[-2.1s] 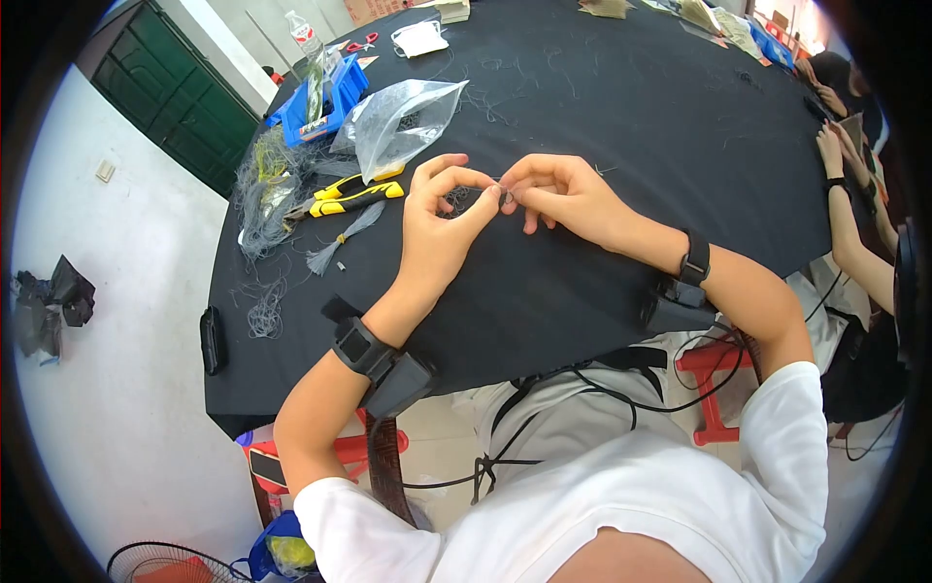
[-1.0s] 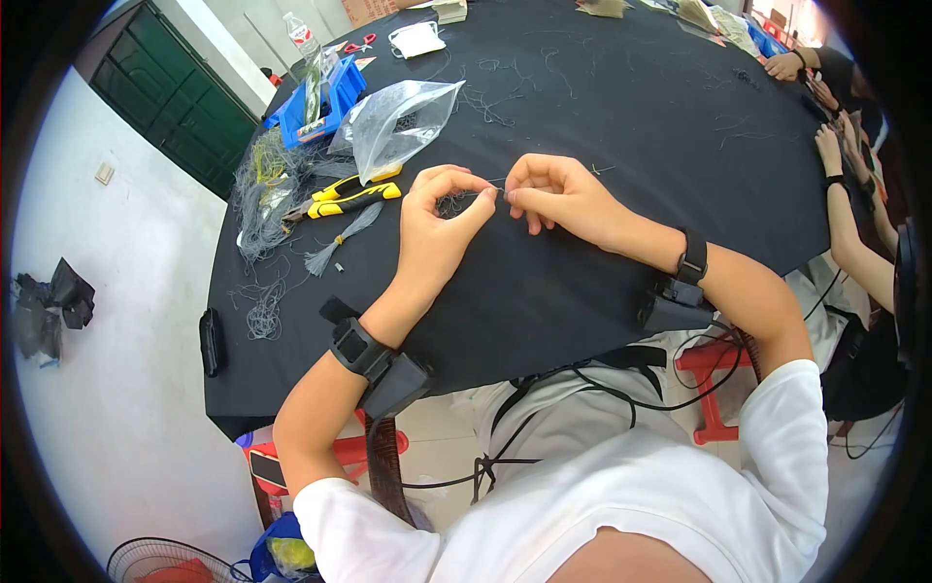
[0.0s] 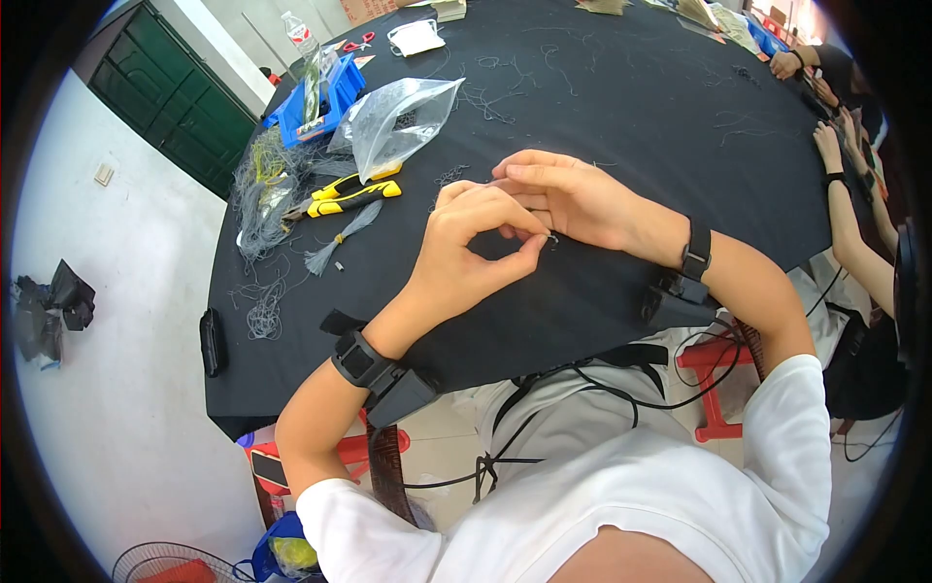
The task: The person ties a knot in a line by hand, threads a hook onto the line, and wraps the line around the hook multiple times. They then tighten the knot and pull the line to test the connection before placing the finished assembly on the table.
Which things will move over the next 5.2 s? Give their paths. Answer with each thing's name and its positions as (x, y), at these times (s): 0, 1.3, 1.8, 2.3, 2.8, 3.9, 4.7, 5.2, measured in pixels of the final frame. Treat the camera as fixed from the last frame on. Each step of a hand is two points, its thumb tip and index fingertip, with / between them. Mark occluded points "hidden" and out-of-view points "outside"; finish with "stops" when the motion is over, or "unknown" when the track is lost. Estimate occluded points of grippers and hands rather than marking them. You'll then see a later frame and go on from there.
small metal fishing hook: (553, 238) (535, 225) (521, 217) (516, 205) (528, 214) (518, 209) stops
thin gray fishing line: (507, 187) (537, 158) (538, 203) (521, 215) stops
left hand: (526, 245)/(531, 237) (520, 228)/(524, 222) (509, 224)/(506, 216) (503, 211)/(498, 204) (514, 224)/(514, 213) (507, 218)/(505, 207) (511, 216)/(509, 210) (510, 219)/(507, 215)
right hand: (520, 160)/(494, 173) (593, 88)/(566, 98) (530, 143)/(557, 167) (536, 216)/(568, 220) (550, 224)/(581, 223) (538, 213)/(539, 208) (537, 219)/(532, 208) (538, 222)/(541, 218)

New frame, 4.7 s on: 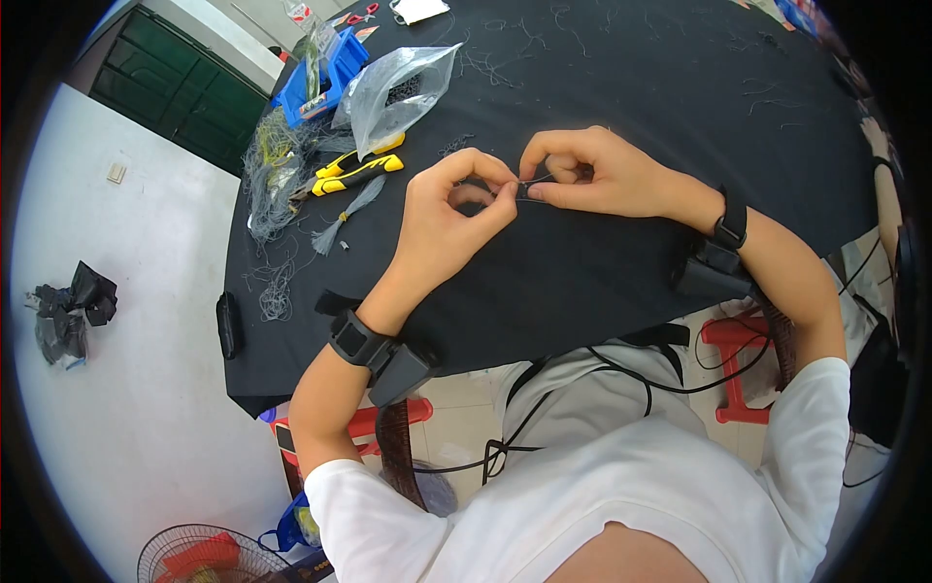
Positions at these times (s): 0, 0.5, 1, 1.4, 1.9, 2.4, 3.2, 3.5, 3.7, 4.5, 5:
small metal fishing hook: (520, 184) (523, 184) (520, 185) (519, 186) (521, 187) (513, 173) (511, 163) (517, 162) stops
thin gray fishing line: (527, 191) (531, 193) (532, 203) (532, 206) (532, 206) (529, 205) (523, 211) (518, 210) (523, 202) (533, 174) (537, 193)
left hand: (512, 191)/(510, 184) (513, 193)/(509, 190) (508, 194)/(505, 191) (511, 195)/(504, 190) (513, 196)/(503, 191) (502, 174)/(499, 173) (500, 160)/(504, 161) (506, 163)/(511, 166) (504, 160)/(506, 162) (510, 169)/(508, 172) (514, 172)/(513, 170)
right hand: (543, 194)/(538, 182) (543, 197)/(548, 192) (544, 194)/(550, 191) (545, 197)/(546, 193) (544, 195)/(546, 193) (541, 162)/(548, 166) (539, 196)/(545, 195) (536, 206)/(544, 204) (536, 184)/(540, 180) (547, 150)/(549, 144) (543, 153)/(545, 151)

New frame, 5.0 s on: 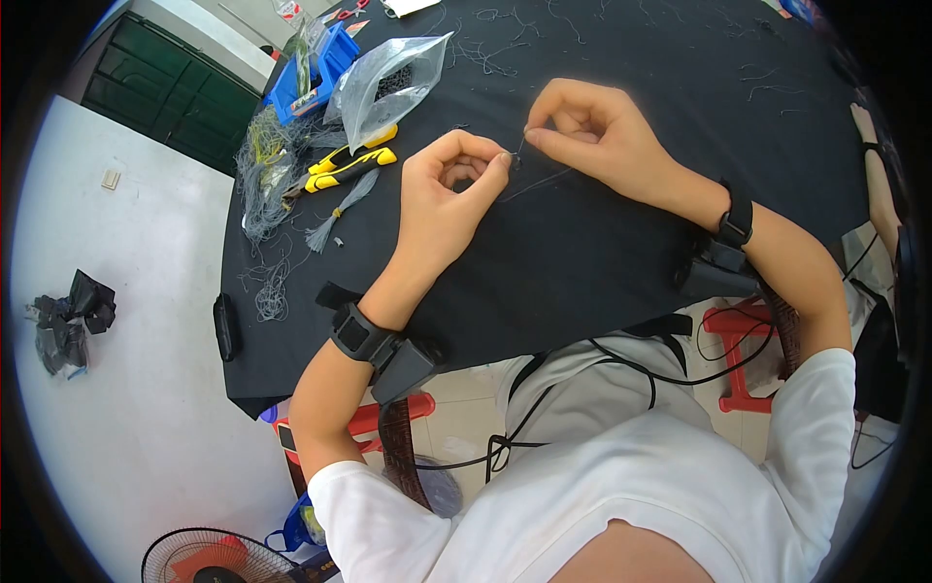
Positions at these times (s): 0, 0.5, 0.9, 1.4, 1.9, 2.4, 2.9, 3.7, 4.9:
small metal fishing hook: (515, 157) (520, 159) (525, 157) (511, 143) (519, 158) (545, 173) (519, 146) (519, 150) (527, 151)
thin gray fishing line: (533, 182) (537, 183) (546, 195) (528, 211) (532, 200) (555, 184) (540, 214) (517, 201) (536, 210)
left hand: (509, 160)/(508, 159) (512, 166)/(511, 163) (511, 164)/(511, 159) (497, 149)/(497, 143) (514, 167)/(514, 164) (528, 183)/(530, 173) (503, 157)/(506, 146) stops
right hand: (538, 140)/(540, 138) (539, 137)/(538, 132) (534, 146)/(542, 149) (519, 179)/(537, 180) (533, 165)/(541, 164) (541, 136)/(545, 136) (535, 177)/(546, 179) (530, 201)/(542, 198) (539, 192)/(556, 187)

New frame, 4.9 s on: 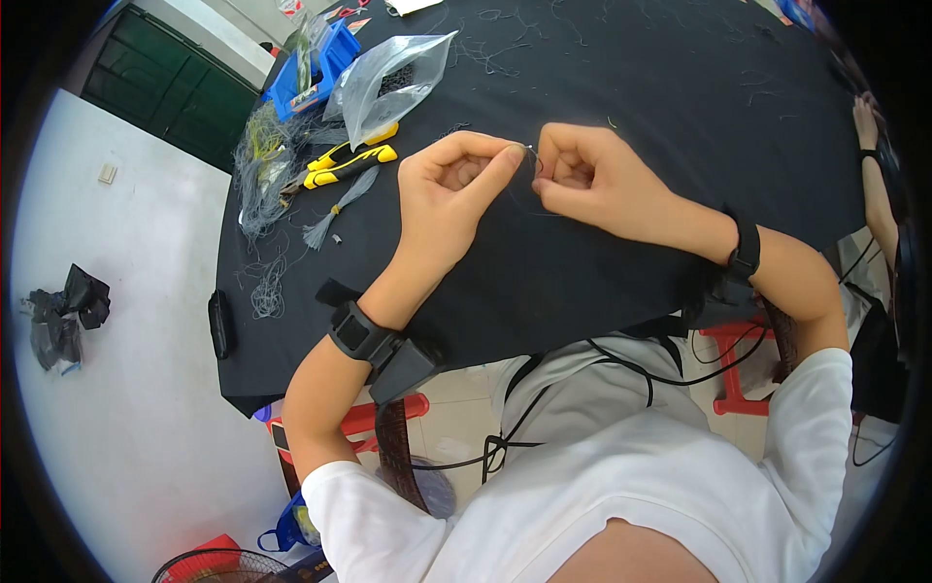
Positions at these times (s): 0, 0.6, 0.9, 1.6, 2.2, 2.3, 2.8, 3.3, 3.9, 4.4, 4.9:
small metal fishing hook: (532, 150) (522, 147) (548, 171) (529, 150) (556, 187) (559, 187) (528, 151) (554, 175) (519, 139) (565, 180) (515, 144)
thin gray fishing line: (539, 208) (527, 191) (552, 192) (543, 216) (563, 201) (571, 196) (543, 221) (554, 188) (538, 213) (573, 179) (526, 232)
left hand: (512, 156)/(516, 148) (512, 157)/(514, 151) (532, 177)/(533, 168) (512, 155)/(513, 147) (540, 195)/(542, 185) (541, 195)/(543, 185) (514, 163)/(516, 152) (535, 186)/(538, 172) (503, 148)/(505, 136) (544, 188)/(546, 172) (494, 144)/(502, 140)
right hand: (542, 191)/(559, 186) (545, 193)/(552, 185) (551, 153)/(556, 148) (545, 188)/(558, 186) (551, 159)/(558, 156) (549, 151)/(557, 151) (538, 192)/(551, 195) (553, 162)/(565, 153) (535, 179)/(543, 179) (552, 141)/(554, 132) (529, 196)/(536, 201)

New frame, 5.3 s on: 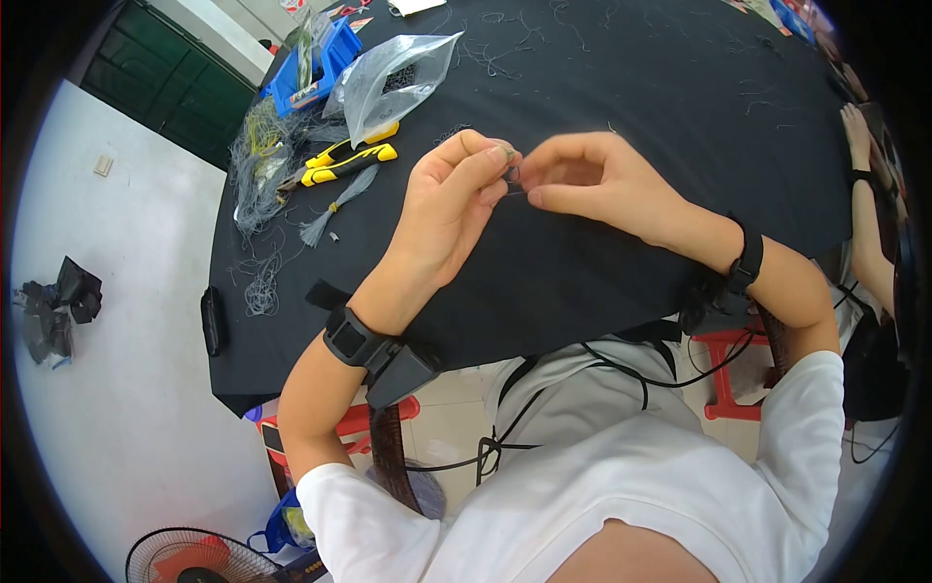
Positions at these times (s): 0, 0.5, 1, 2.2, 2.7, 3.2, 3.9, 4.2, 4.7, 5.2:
small metal fishing hook: (514, 156) (521, 168) (527, 182) (535, 193) (547, 114) (540, 173) (538, 171) (540, 180) (547, 186) (548, 178)
thin gray fishing line: (517, 185) (522, 187) (508, 165) (422, 149) (476, 73) (515, 146) stops
left hand: (491, 149)/(499, 153) (512, 163)/(508, 159) (484, 159)/(467, 155) (295, 124)/(284, 134) (329, 98)/(332, 93) (514, 184)/(526, 165) (511, 183)/(520, 166) (518, 185)/(524, 171) (521, 196)/(531, 180) (516, 190)/(527, 172)
right hand: (536, 190)/(521, 183) (534, 185)/(533, 189) (538, 189)/(538, 197) (546, 198)/(558, 209) (563, 113)/(559, 133) (559, 170)/(542, 171) (550, 172)/(545, 180) (551, 178)/(547, 182) (557, 184)/(550, 191) (554, 170)/(550, 185)

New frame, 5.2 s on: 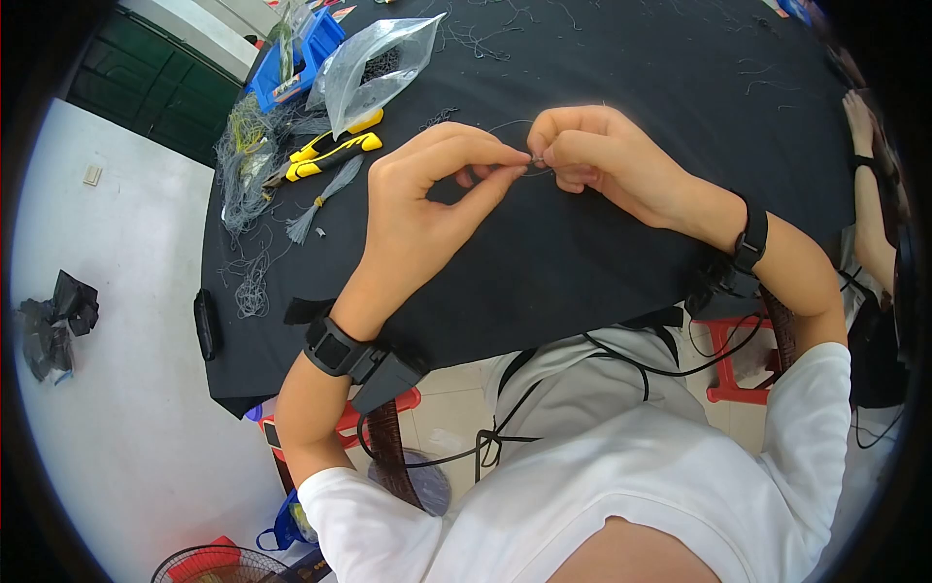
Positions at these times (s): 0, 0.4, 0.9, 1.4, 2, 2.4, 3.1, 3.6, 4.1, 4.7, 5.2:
thin gray fishing line: (508, 125) (510, 126) (510, 125) (509, 125) (509, 125) (512, 124) (513, 126) (512, 134) (615, 126) hidden hidden
left hand: (505, 174)/(516, 154) (509, 175)/(520, 157) (517, 180)/(522, 164) (508, 178)/(521, 160) (518, 181)/(524, 167) (516, 177)/(522, 161) (513, 175)/(520, 158) (462, 133)/(462, 127) (510, 160)/(513, 145) (505, 168)/(511, 167) (500, 151)/(503, 159)
right hand: (545, 152)/(542, 167) (553, 162)/(547, 172) (556, 165)/(549, 174) (553, 158)/(549, 169) (554, 165)/(550, 176) (546, 154)/(547, 175) (539, 152)/(540, 173) (540, 153)/(555, 179) (750, 117)/(742, 118) unknown

